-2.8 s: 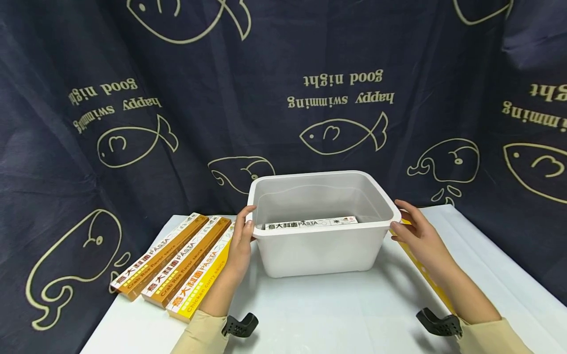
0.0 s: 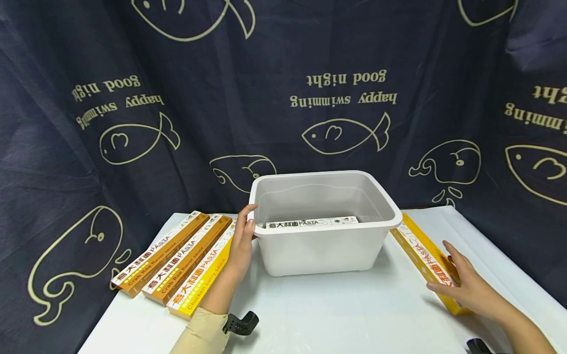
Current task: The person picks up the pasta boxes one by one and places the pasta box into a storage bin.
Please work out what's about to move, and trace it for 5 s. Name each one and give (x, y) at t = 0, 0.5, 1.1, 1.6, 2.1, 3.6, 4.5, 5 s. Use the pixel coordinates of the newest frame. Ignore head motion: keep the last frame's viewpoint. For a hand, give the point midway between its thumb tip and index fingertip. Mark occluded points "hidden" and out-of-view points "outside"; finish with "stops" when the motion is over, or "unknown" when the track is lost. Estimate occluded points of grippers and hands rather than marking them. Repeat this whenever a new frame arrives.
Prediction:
yellow pasta box: (429, 259) (429, 259) (430, 258) (428, 255) (430, 250) (437, 243) (441, 243) (442, 243)
right hand: (439, 263) (445, 272) (456, 285) (453, 280) (455, 275) (472, 253) (479, 252) (482, 250)

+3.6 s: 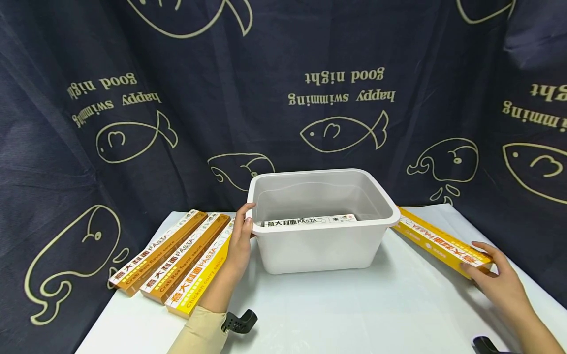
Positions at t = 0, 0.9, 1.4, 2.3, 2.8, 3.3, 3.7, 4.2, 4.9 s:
yellow pasta box: (435, 241) (438, 241) (440, 241) (441, 235) (442, 230) (445, 221) (445, 212) (440, 201) (437, 194)
right hand: (469, 251) (476, 250) (479, 248) (486, 244) (489, 244) (497, 237) (504, 230) (502, 217) (501, 212)

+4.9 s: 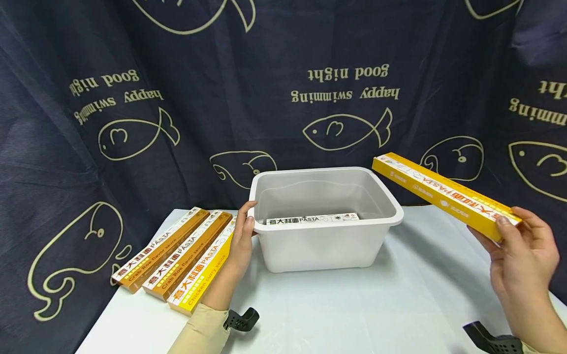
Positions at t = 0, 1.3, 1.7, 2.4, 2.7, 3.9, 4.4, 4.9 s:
yellow pasta box: (441, 193) (405, 197) (396, 201) (382, 202) (375, 202) (342, 213) (335, 215) hidden
right hand: (507, 212) (483, 198) (474, 194) (454, 190) (444, 188) (393, 189) (386, 192) (381, 196)

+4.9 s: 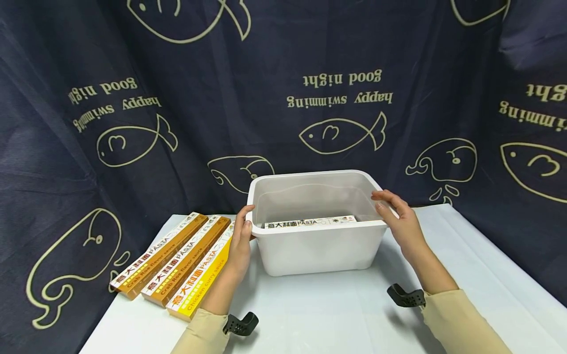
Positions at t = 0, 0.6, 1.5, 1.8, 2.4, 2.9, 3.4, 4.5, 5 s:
left hand: (252, 214) (252, 215) (251, 215) (251, 215) (247, 224) (238, 245) (233, 258) (207, 272) (201, 278)
right hand: (377, 198) (382, 201) (386, 205) stops

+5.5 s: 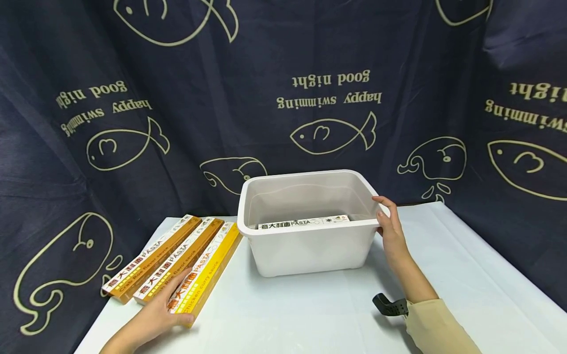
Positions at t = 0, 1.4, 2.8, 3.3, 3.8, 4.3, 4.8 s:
yellow pasta box: (206, 269) (208, 266) (208, 261) (207, 257) (205, 256) (203, 253) (197, 239)
left hand: (193, 294) (192, 292) (185, 274) (183, 272) (175, 269) (174, 268) (165, 260)

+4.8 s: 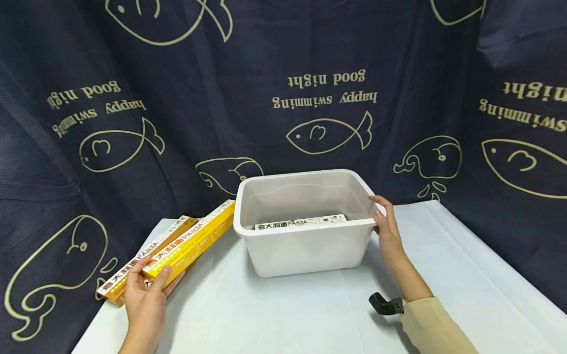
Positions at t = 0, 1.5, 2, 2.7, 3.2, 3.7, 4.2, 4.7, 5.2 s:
yellow pasta box: (193, 241) (214, 202) (228, 200) (249, 194) (258, 194) (266, 198) (278, 205) (287, 206) (300, 216)
left hand: (160, 262) (169, 225) (184, 218) (201, 203) (208, 193) (223, 188) (240, 188) (246, 192) (249, 193)

